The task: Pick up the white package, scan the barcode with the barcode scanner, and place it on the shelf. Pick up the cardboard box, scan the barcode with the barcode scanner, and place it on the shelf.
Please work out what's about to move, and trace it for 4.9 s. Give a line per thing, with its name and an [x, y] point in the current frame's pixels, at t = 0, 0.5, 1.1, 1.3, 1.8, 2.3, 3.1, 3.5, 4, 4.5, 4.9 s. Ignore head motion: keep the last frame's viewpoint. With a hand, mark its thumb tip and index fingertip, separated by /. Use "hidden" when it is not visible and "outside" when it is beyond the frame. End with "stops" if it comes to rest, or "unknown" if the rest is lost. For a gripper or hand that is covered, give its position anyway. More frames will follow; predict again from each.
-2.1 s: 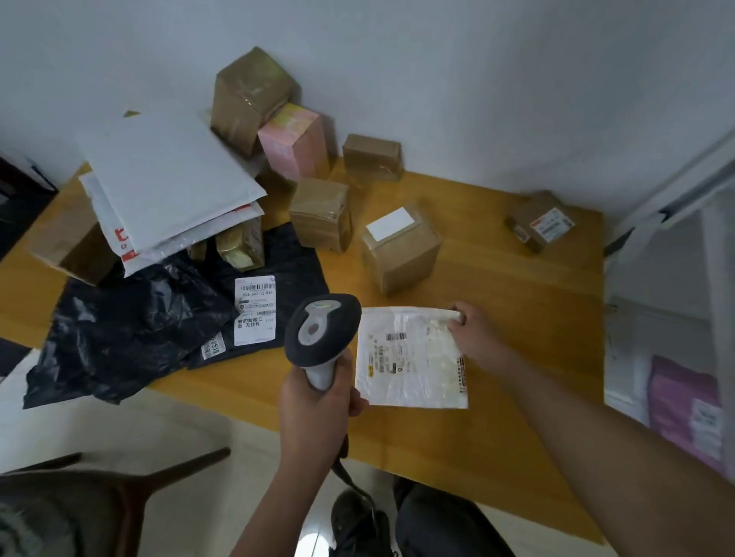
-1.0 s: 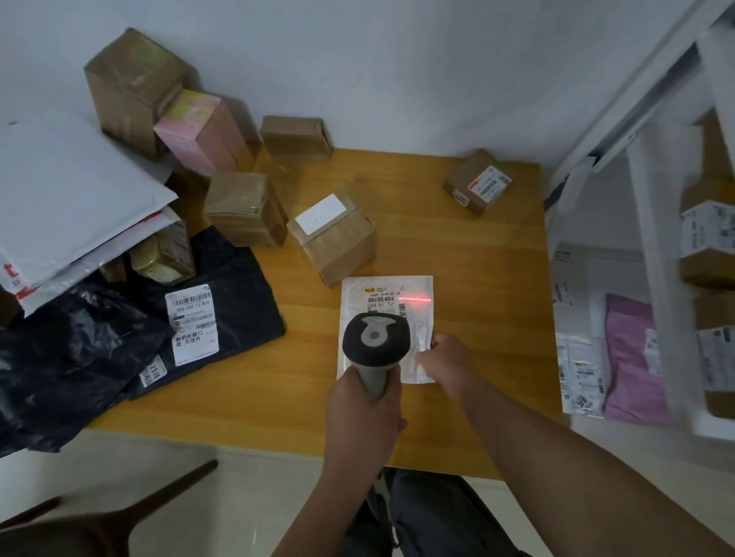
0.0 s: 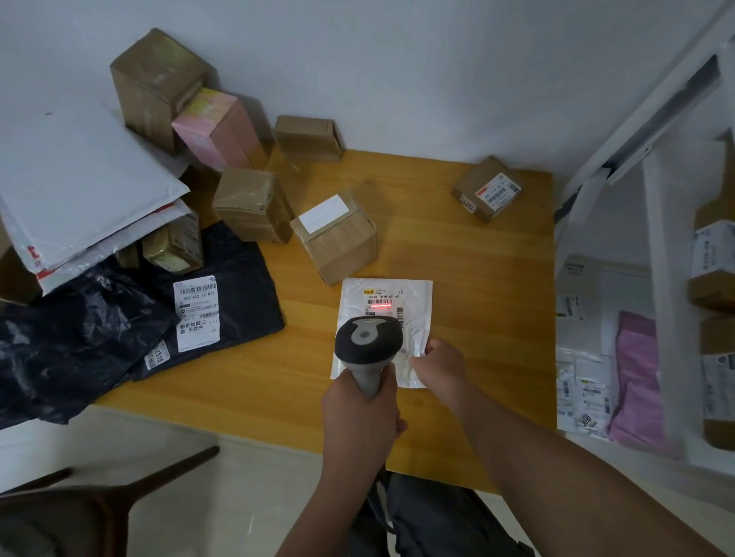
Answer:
black and gray barcode scanner: [367, 347] [376, 370] outside outside outside outside outside outside outside outside outside
flat white package: [385, 328] [382, 340] [464, 486] [537, 537] outside outside outside outside outside stops
left hand: [387, 366]/[390, 398] [401, 386]/[411, 425] outside outside outside outside outside outside outside outside outside
right hand: [414, 357]/[418, 354] [420, 363]/[424, 366] [526, 533]/[516, 496] outside/[584, 550] outside outside outside outside outside outside outside

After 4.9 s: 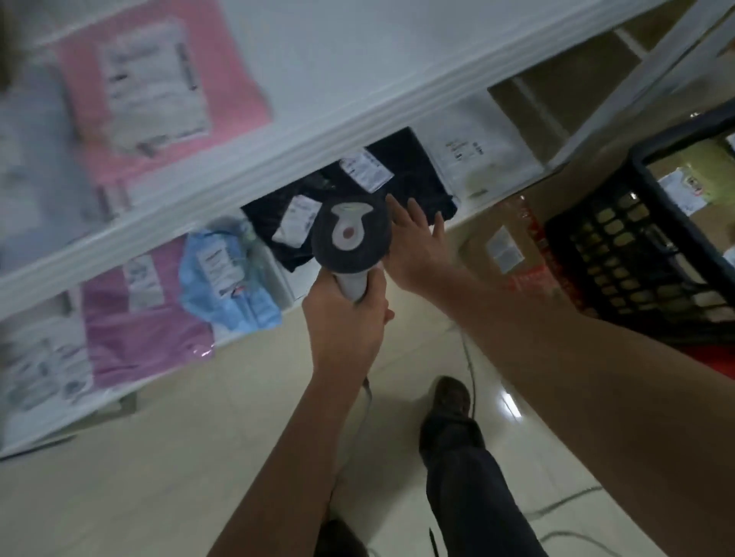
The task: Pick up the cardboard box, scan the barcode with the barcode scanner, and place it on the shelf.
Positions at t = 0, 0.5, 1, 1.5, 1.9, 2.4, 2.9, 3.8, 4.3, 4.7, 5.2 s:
black and gray barcode scanner: [350, 241] outside hidden hidden hidden hidden outside outside hidden hidden hidden
left hand: [373, 260]/[371, 280] outside unknown
right hand: [376, 239]/[373, 199] outside outside outside outside outside outside outside outside outside outside

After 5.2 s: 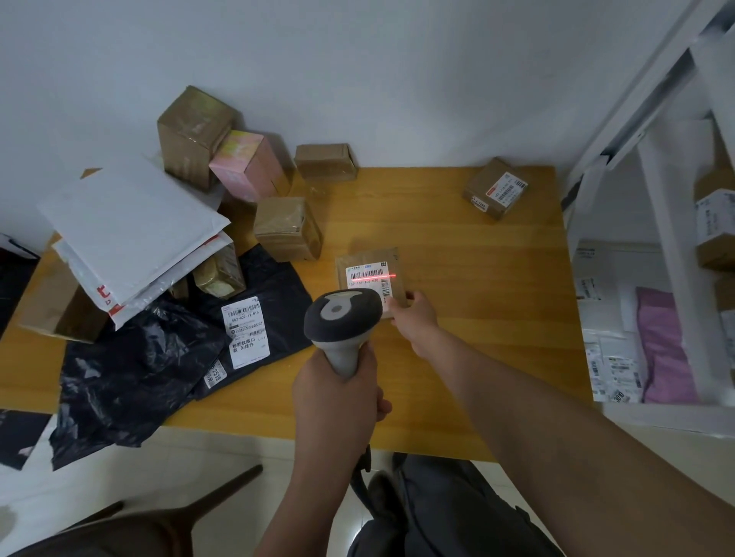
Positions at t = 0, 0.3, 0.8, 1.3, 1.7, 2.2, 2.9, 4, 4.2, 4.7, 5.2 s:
black and gray barcode scanner: [342, 324] [343, 328] [341, 330] [343, 325] [344, 323] [332, 322] [325, 394] hidden hidden outside hidden
cardboard box with white labels: [371, 283] [371, 284] [372, 286] [369, 283] [363, 282] [365, 276] [375, 306] outside outside outside outside
left hand: [370, 341]/[374, 376] [371, 346]/[375, 376] [371, 346]/[373, 376] [372, 338]/[374, 372] [373, 336]/[380, 370] [360, 334]/[373, 372] [360, 402]/[377, 444] unknown
right hand: [388, 299]/[399, 294] [389, 303]/[400, 295] [376, 316]/[404, 301] [373, 315]/[395, 295] [371, 317]/[388, 295] [372, 299]/[405, 264] [359, 340]/[386, 288] outside outside outside outside

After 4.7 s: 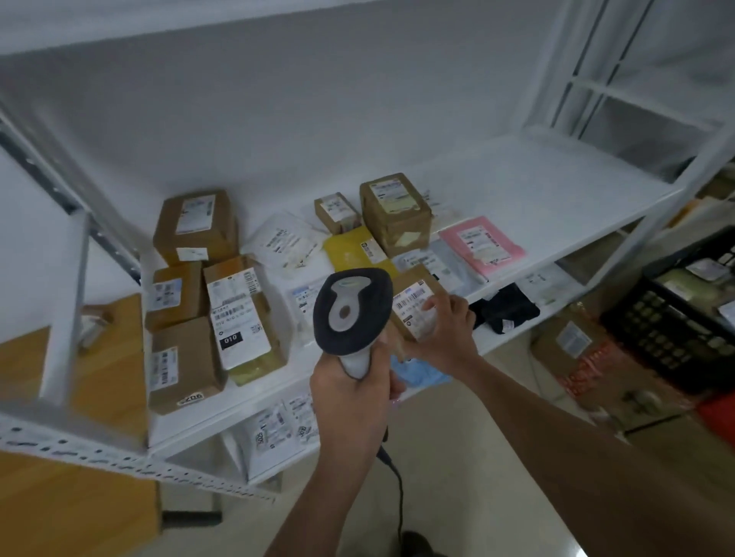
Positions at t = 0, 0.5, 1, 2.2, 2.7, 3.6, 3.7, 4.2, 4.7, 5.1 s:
black and gray barcode scanner: [353, 317] [435, 256] [491, 222] [491, 213] [424, 235] outside outside outside outside outside
cardboard box with white labels: [416, 308] [490, 246] [528, 172] [513, 147] [524, 139] hidden hidden hidden hidden hidden
left hand: [377, 338]/[387, 366] [455, 275]/[454, 299] [508, 233]/[510, 249] [507, 220]/[511, 236] [442, 241]/[454, 263] outside outside outside outside outside
right hand: [400, 344]/[427, 309] [462, 283]/[497, 257] [492, 209]/[516, 191] [477, 184]/[478, 158] [394, 202]/[386, 166] outside outside outside outside outside

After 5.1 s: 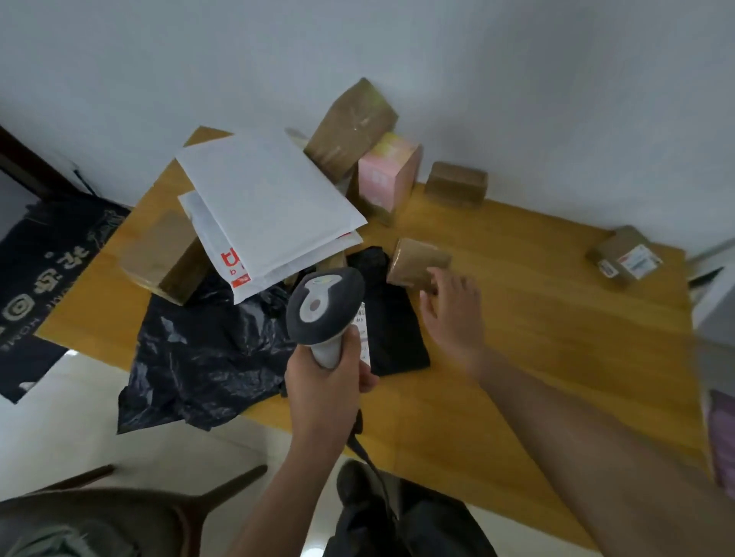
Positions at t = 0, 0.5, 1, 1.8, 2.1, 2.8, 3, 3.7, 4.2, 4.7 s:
black and gray barcode scanner: [325, 311] [338, 305] [354, 309] [467, 289] [504, 284] [560, 296] [581, 296] [605, 288] [639, 317] outside
small taped cardboard box: [418, 266] [409, 289] [401, 285] [434, 244] [458, 235] [485, 232] [490, 229] [499, 230] [512, 236] [552, 326]
left hand: [352, 327]/[354, 344] [363, 318]/[366, 338] [378, 322]/[382, 348] [489, 316]/[481, 342] [525, 312]/[514, 341] [580, 328]/[566, 360] [606, 330]/[588, 344] [631, 320]/[613, 351] [667, 351]/[642, 387] outside
right hand: [424, 290]/[430, 270] [416, 295]/[451, 298] [385, 298]/[392, 298] [443, 281]/[450, 270] [467, 276]/[469, 264] [505, 268]/[503, 254] [510, 268]/[512, 255] [523, 267]/[523, 253] [543, 280]/[538, 262] [597, 411]/[600, 384]

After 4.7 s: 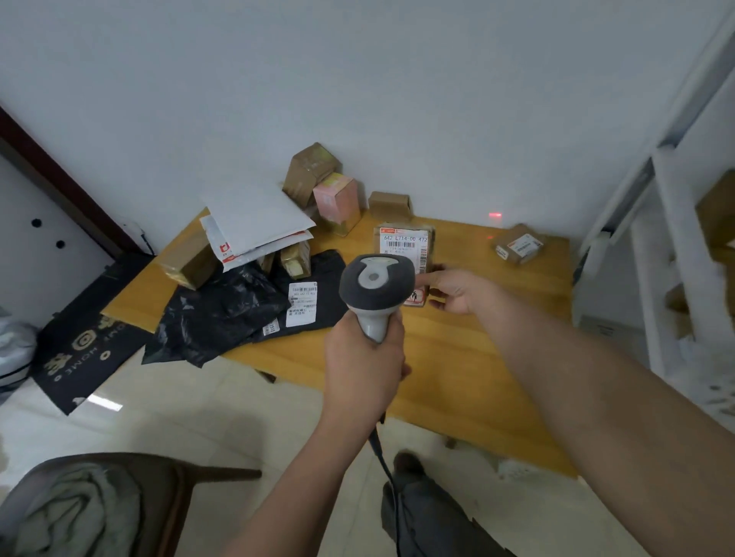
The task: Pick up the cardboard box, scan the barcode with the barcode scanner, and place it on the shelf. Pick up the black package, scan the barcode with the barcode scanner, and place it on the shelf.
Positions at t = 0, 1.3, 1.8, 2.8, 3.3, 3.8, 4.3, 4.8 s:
black and gray barcode scanner: [377, 289] outside outside outside outside outside [653, 456] [324, 357]
small taped cardboard box: [404, 258] hidden hidden outside outside outside outside hidden
left hand: [394, 308]/[392, 335] outside outside outside outside outside [699, 503]/[684, 533] [350, 372]/[355, 407]
right hand: [407, 287]/[413, 275] outside outside outside outside outside [615, 451]/[644, 426] [405, 357]/[424, 345]

